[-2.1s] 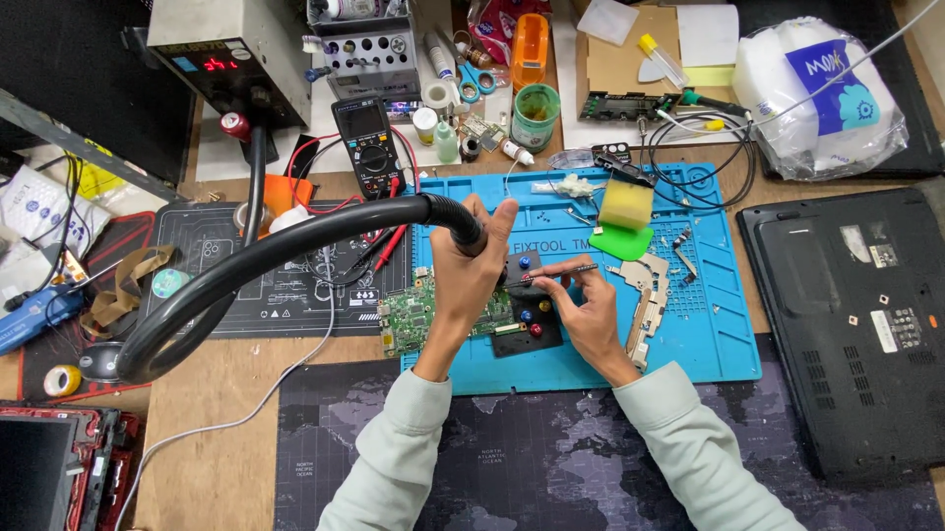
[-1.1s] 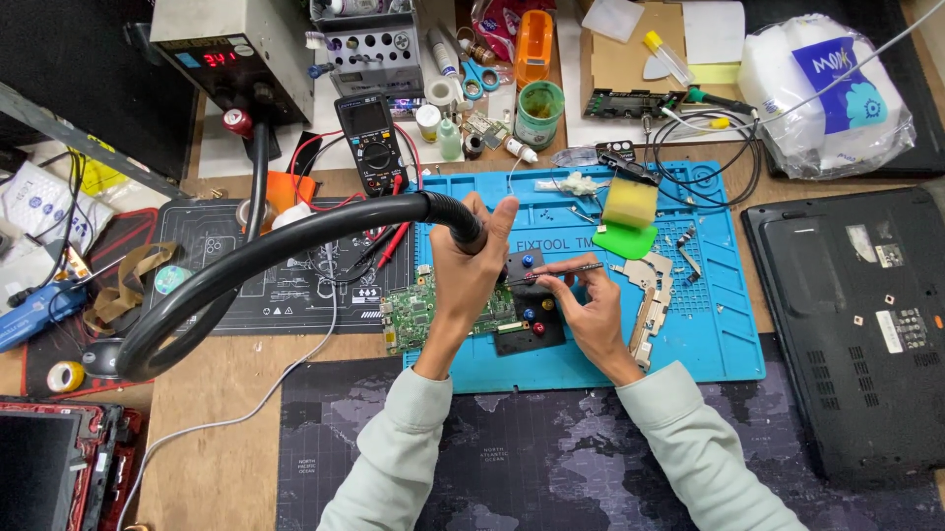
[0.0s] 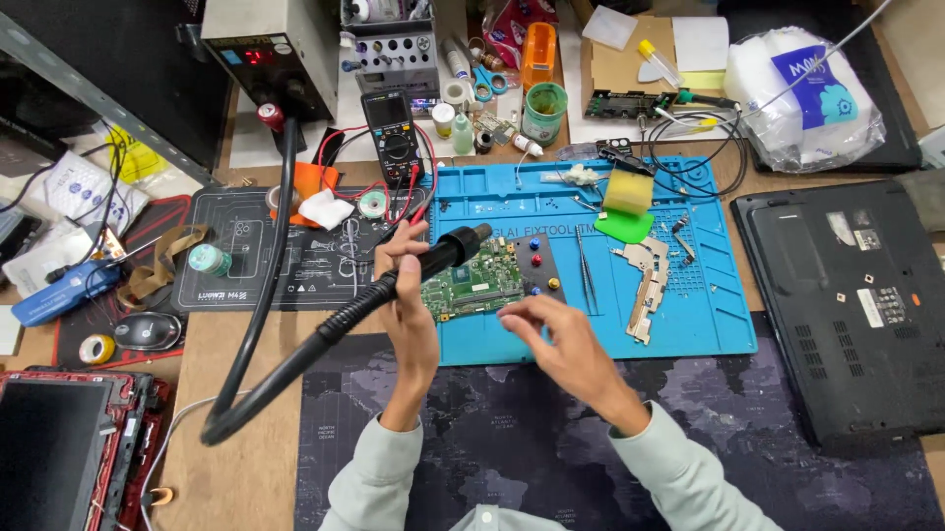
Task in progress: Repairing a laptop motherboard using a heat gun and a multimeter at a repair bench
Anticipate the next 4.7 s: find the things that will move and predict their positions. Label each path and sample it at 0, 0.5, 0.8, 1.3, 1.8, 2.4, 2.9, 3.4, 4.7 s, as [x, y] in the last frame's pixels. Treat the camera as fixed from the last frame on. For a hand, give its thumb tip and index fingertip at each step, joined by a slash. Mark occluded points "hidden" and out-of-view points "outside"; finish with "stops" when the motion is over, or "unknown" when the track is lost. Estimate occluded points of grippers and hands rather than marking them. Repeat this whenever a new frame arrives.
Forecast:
black heat gun with hose: [440, 257] [411, 250] [389, 248] [330, 240] [279, 244] [216, 178] [172, 95] [195, 69] [197, 48]
left hand: [407, 252]/[429, 249] [383, 304]/[358, 266] [382, 390]/[364, 355] [284, 318]/[250, 311] [217, 324]/[173, 316] [173, 241]/[163, 256] [171, 136]/[178, 176] [203, 94]/[221, 130] [403, 231]/[392, 210]
right hand: [502, 319]/[495, 312] [391, 270]/[378, 279] [364, 273]/[358, 282] [280, 374]/[256, 361] [203, 417]/[223, 383] [319, 408]/[328, 393] [314, 385]/[291, 350] [310, 372]/[279, 344] [527, 281]/[521, 272]

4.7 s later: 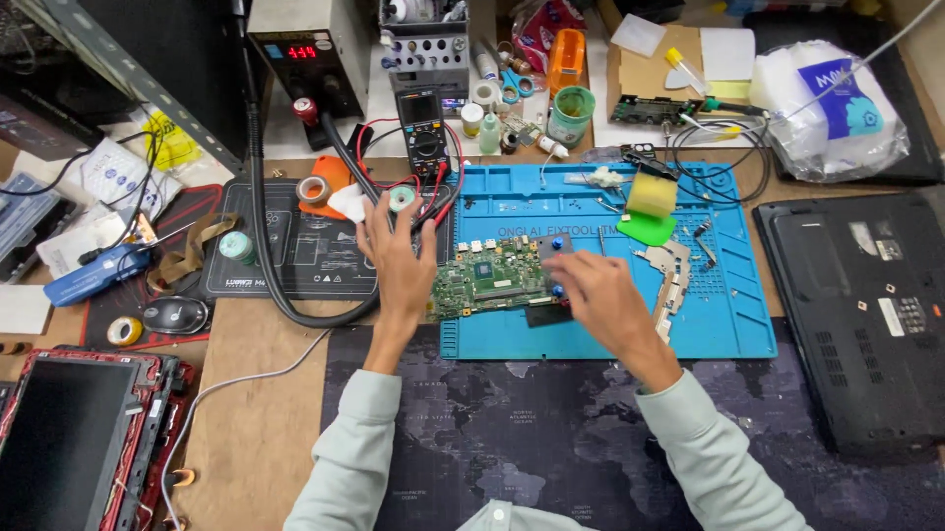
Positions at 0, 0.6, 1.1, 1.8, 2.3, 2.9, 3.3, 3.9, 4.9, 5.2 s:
metal tweezers: [602, 248] [610, 257] [581, 210] [529, 124] [468, 51] [446, 58] [447, 55] [449, 57] hidden hidden
left hand: [431, 224]/[421, 203] [513, 259]/[517, 248] [476, 246]/[480, 236] [424, 179]/[433, 173] [417, 177]/[425, 172] [418, 176]/[421, 167] stops
right hand: [552, 276]/[545, 268] [606, 270]/[614, 254] [603, 257]/[585, 243] [518, 133]/[531, 123] [465, 54]/[468, 46] [442, 55]/[443, 47] [445, 55]/[441, 51] [446, 55]/[441, 51] [453, 99]/[441, 90] [440, 77]/[449, 82]

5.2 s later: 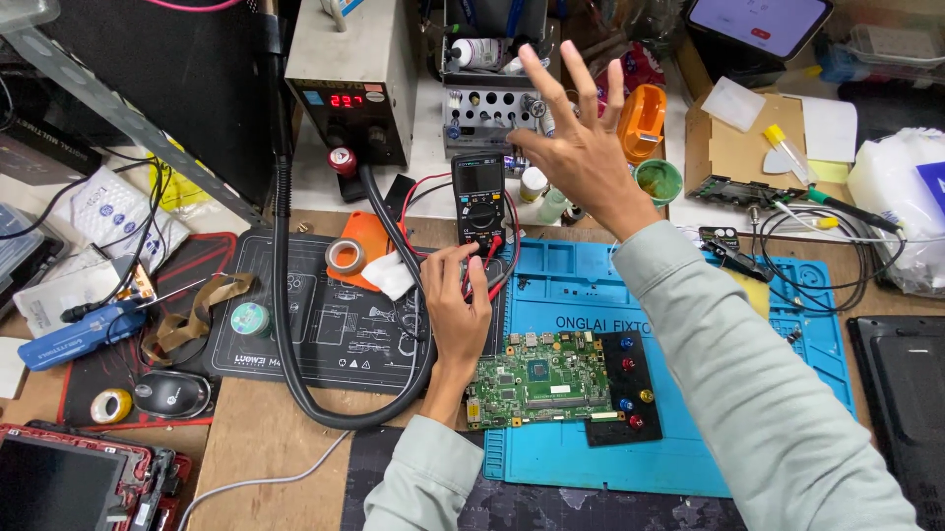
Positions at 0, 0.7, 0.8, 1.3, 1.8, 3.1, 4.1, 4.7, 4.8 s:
white cotton wad: [688, 268] [688, 268] [688, 268] [688, 268] [682, 269] [600, 354] [605, 345] stops
left hand: [476, 262]/[477, 247] [476, 261]/[478, 247] [476, 260]/[478, 246] [477, 260]/[487, 259] [569, 318]/[562, 309] [538, 369]/[523, 343] [556, 373]/[533, 338] stops
right hand: [509, 139]/[521, 148] [507, 122]/[510, 91] [511, 127]/[513, 91] [663, 211]/[654, 195] [690, 275]/[689, 258] [600, 361]/[602, 364] [607, 354]/[605, 351] [603, 345]/[604, 337] [607, 350]/[608, 345]

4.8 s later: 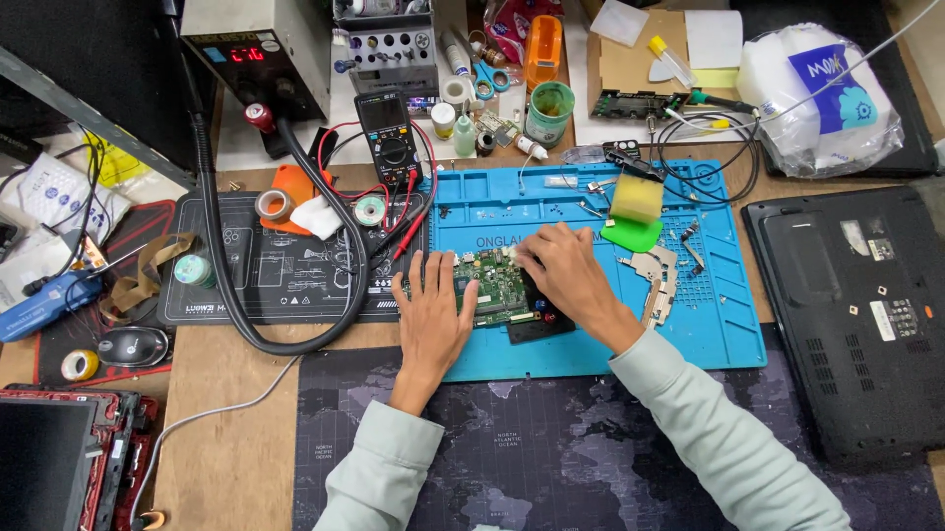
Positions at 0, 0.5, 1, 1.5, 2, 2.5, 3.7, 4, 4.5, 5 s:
white cotton wad: [517, 251] [510, 263] [511, 274] [512, 273] [518, 259] [512, 250] [503, 280] [523, 241] [511, 254] [511, 252]
right hand: [519, 258]/[521, 254] [515, 266]/[519, 272] [517, 275]/[521, 282] [517, 275]/[522, 280] [525, 267]/[527, 265] [519, 252]/[525, 258] [503, 287]/[507, 291] [525, 250]/[525, 246] [515, 255]/[517, 258] [515, 263]/[517, 264]

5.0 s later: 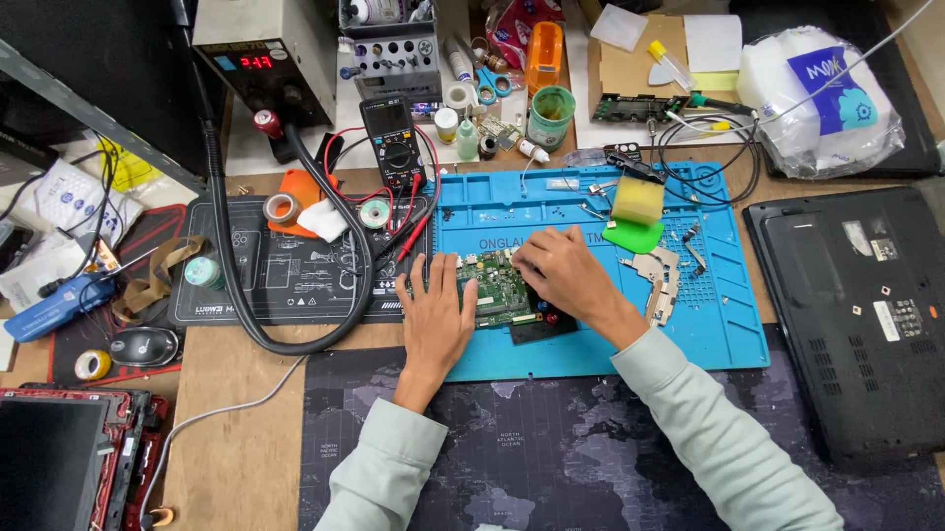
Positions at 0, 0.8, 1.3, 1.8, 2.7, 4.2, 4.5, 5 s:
white cotton wad: [514, 254] [515, 265] [519, 265] [533, 279] [578, 265] [518, 276] stops
right hand: [518, 265]/[520, 265] [519, 268]/[521, 269] [522, 274]/[526, 275] [535, 286]/[536, 287] [580, 270]/[581, 270] [521, 281]/[520, 283] stops

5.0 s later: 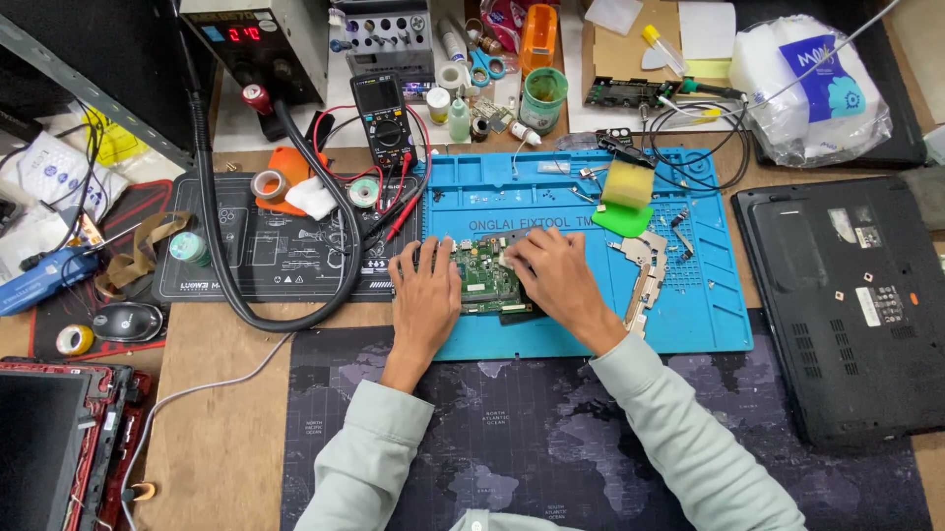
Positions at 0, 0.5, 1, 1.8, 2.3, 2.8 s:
white cotton wad: [506, 258] [508, 268] [505, 271] [507, 258] [560, 217] [560, 217]
left hand: [449, 266]/[449, 245] [447, 266]/[450, 245] [450, 264]/[450, 243] [444, 263]/[445, 241] [500, 319]/[461, 232] [482, 321]/[460, 240]
right hand: [512, 259]/[514, 260] [513, 271]/[515, 268] [512, 275]/[511, 274] [506, 266]/[509, 265] [579, 253]/[575, 223] [493, 329]/[498, 261]

